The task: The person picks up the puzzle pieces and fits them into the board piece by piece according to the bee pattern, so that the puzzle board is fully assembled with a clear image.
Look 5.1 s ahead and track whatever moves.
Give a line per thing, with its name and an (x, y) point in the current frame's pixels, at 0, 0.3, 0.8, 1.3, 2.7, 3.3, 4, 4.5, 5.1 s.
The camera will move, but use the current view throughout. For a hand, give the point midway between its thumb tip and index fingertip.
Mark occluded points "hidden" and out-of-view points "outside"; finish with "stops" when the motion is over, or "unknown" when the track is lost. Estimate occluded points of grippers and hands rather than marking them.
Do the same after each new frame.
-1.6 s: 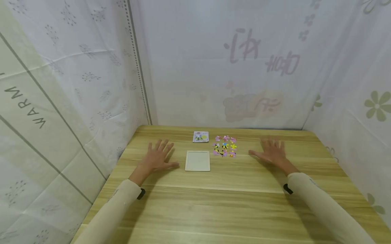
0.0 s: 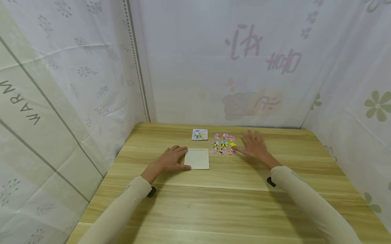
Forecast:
pink corner puzzle piece: (217, 136) (217, 136) (217, 136) (217, 136) (215, 137) (212, 142) (203, 149) (197, 152) (192, 154)

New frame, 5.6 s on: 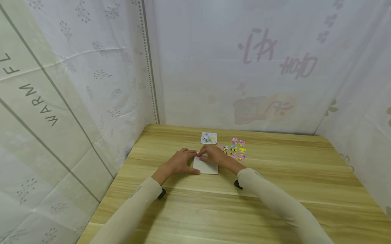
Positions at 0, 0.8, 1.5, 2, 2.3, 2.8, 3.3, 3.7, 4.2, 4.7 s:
pink edge puzzle piece: (235, 140) (235, 140) (235, 140) (235, 140) (235, 139) (235, 140) (234, 141) (232, 142) (225, 146) (217, 152)
right hand: (194, 158) (196, 156) (213, 147) (224, 140) (229, 138) (229, 141) (229, 142) (228, 142) (222, 147) (213, 153)

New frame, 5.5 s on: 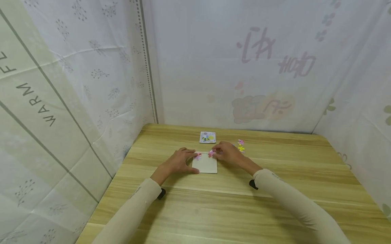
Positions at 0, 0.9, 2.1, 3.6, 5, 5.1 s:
right hand: (209, 153) (207, 155) (200, 157) (210, 154) (238, 143) (238, 143)

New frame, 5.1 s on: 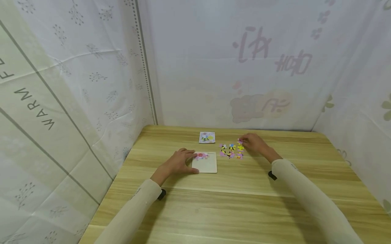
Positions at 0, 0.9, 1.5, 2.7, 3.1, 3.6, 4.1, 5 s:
pink and yellow corner puzzle piece: (240, 142) (236, 143) (229, 146) (212, 157) stops
right hand: (237, 142) (232, 144) (224, 149) (210, 157) (208, 158) (207, 158) (207, 158) (216, 149)

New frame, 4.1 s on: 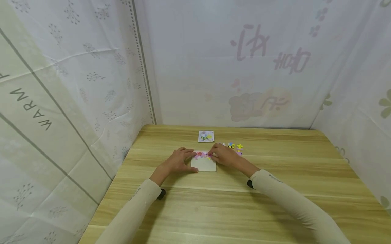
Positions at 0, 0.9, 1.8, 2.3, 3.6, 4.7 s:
puzzle piece with bee wing and stripes: (224, 144) (222, 145) (222, 145) (216, 149) (200, 159) (197, 160)
right hand: (206, 157) (215, 147) (218, 146) (214, 149) (196, 159) (192, 163)

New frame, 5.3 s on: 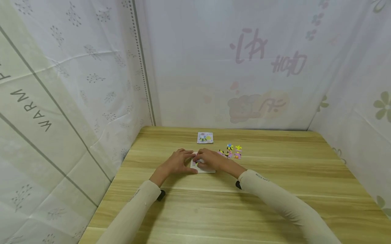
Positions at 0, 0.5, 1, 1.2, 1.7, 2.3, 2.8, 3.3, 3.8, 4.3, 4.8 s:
puzzle piece with blue patch and bee stripes: (230, 146) (230, 146) (230, 146) (230, 146) (230, 146) (230, 146) (230, 146) (230, 147) (228, 147) (222, 150) (216, 153)
right hand: (191, 164) (191, 163) (191, 163) (191, 164) (201, 157) (219, 147) (227, 146) (227, 148) (225, 148) (220, 150) (213, 154)

